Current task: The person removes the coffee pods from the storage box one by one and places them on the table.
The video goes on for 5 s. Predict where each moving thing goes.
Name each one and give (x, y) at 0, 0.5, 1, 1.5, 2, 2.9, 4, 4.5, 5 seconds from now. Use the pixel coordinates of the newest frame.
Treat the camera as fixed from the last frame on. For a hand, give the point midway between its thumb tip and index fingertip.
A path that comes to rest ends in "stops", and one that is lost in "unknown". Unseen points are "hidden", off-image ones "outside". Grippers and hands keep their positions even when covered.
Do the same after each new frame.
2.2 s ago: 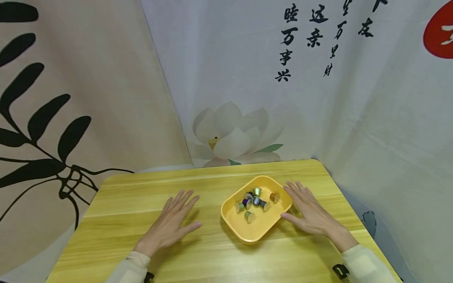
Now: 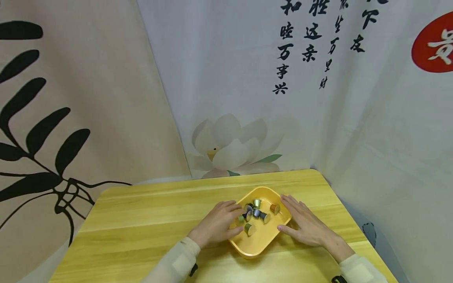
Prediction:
green coffee pod: (241, 219) (241, 219) (241, 219) (240, 220) (239, 221) (235, 212) (213, 212) (201, 219) (198, 223)
left hand: (240, 219) (239, 219) (238, 220) (233, 223) (235, 223) (235, 213) (212, 215) (201, 220) (199, 225)

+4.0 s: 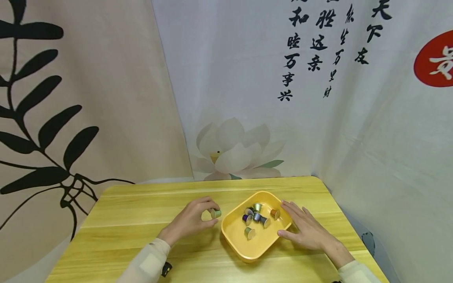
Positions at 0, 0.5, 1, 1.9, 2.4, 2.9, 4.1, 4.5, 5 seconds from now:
green coffee pod: (216, 213) (203, 219) (200, 223) (204, 225) stops
left hand: (215, 216) (203, 221) (201, 225) (205, 227) (206, 228) (206, 227) (207, 217) (207, 215) (210, 215)

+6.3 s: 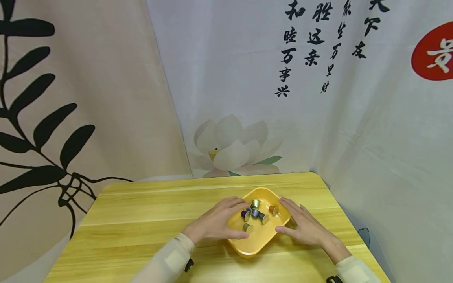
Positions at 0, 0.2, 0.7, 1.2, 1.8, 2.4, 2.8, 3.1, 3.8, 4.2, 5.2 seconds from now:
green coffee pod: (248, 228) (248, 228) (248, 228) (248, 228) (246, 227) (249, 227) (248, 223) (246, 221) (240, 219) (228, 215) (201, 215)
left hand: (245, 219) (248, 222) (248, 228) (246, 230) (246, 231) (246, 228) (247, 224) (245, 223) (237, 220) (227, 217) (199, 218)

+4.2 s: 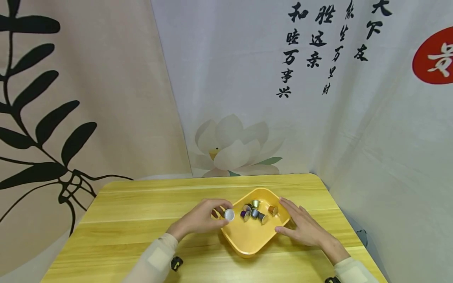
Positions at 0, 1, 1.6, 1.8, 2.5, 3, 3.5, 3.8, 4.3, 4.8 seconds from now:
green coffee pod: (229, 215) (201, 214) (190, 217) stops
left hand: (227, 216) (199, 217) (188, 219) (188, 219) (189, 219) (189, 221) (189, 222) (189, 222) (187, 221) (183, 219)

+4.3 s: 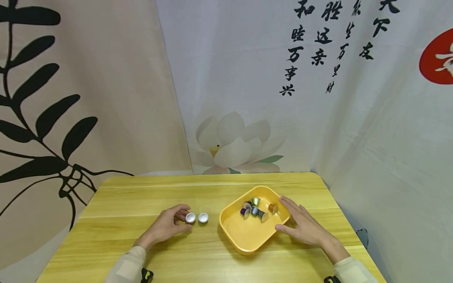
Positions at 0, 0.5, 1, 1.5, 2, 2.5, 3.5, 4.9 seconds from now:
left hand: (188, 218) (184, 215) (188, 210) (202, 209) (215, 209) (229, 208) (244, 211) (243, 215)

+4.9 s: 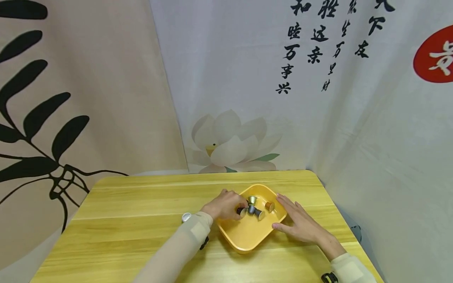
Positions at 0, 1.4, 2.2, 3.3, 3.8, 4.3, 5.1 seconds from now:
purple coffee pod: (241, 211) (241, 210) (233, 202) (205, 203) (188, 206) (178, 209) (173, 214)
left hand: (240, 214) (241, 212) (233, 206) (205, 205) (188, 207) (177, 210) (173, 215)

